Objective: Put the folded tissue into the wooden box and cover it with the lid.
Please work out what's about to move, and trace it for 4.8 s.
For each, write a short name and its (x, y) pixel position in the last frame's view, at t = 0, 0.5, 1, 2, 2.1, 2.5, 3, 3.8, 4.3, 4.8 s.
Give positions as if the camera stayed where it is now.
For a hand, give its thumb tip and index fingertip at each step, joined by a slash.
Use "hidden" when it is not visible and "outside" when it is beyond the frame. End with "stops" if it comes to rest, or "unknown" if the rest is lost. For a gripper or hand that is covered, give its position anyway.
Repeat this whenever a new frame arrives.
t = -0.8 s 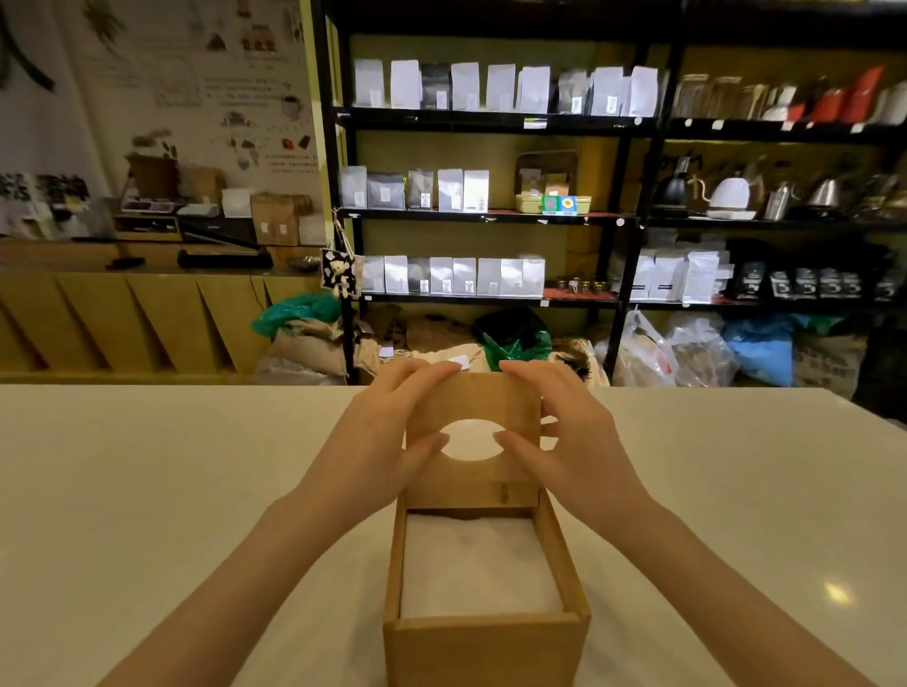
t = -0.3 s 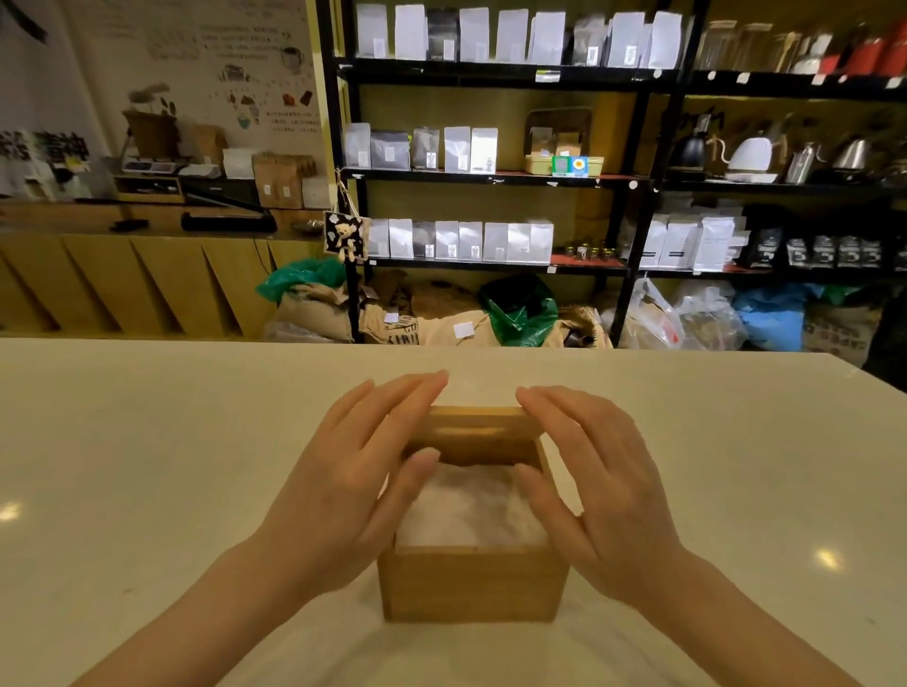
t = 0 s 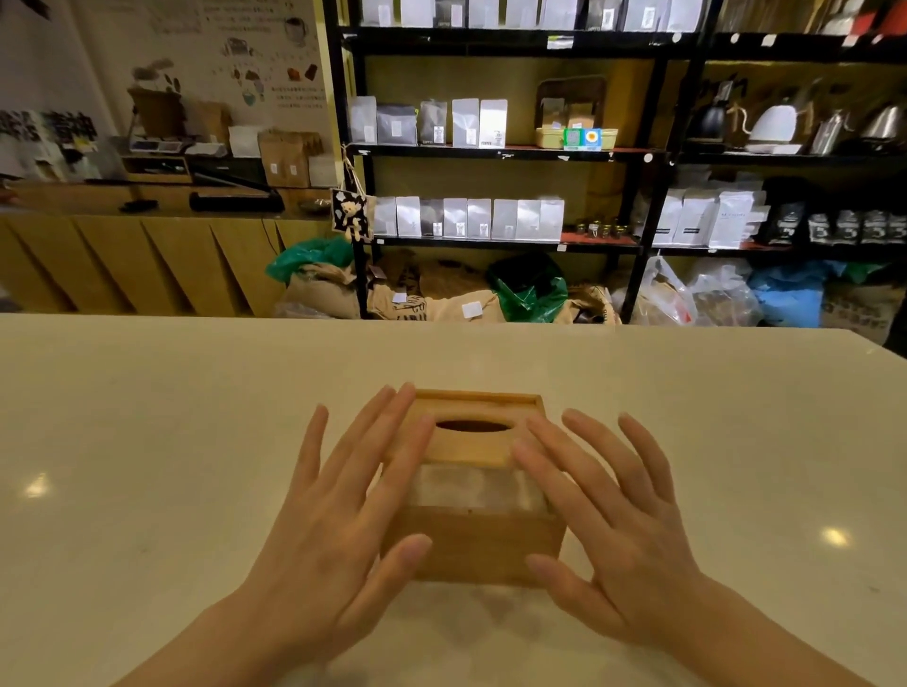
wooden lid with oval hole: (471, 431) (472, 454) stops
white folded tissue: (471, 489) (471, 489) (471, 489) (445, 456) (443, 454) (436, 445) (451, 434) (444, 414) (447, 412) (440, 398)
left hand: (434, 509)/(438, 404) (426, 545)/(439, 464) (410, 493)/(441, 471) (444, 468)/(447, 373) (451, 477)/(447, 372) (451, 475)/(445, 370) (452, 479)/(472, 401) (436, 393)/(457, 369) (442, 437)/(479, 367) (461, 355)/(477, 347)
right hand: (524, 528)/(515, 424) (520, 556)/(509, 467) (522, 517)/(512, 478) (433, 455)/(442, 465) (435, 454)/(442, 464) (436, 448)/(441, 457) (457, 407)/(451, 418) (472, 426)/(467, 395) (478, 395)/(480, 409) (454, 423)/(473, 392)

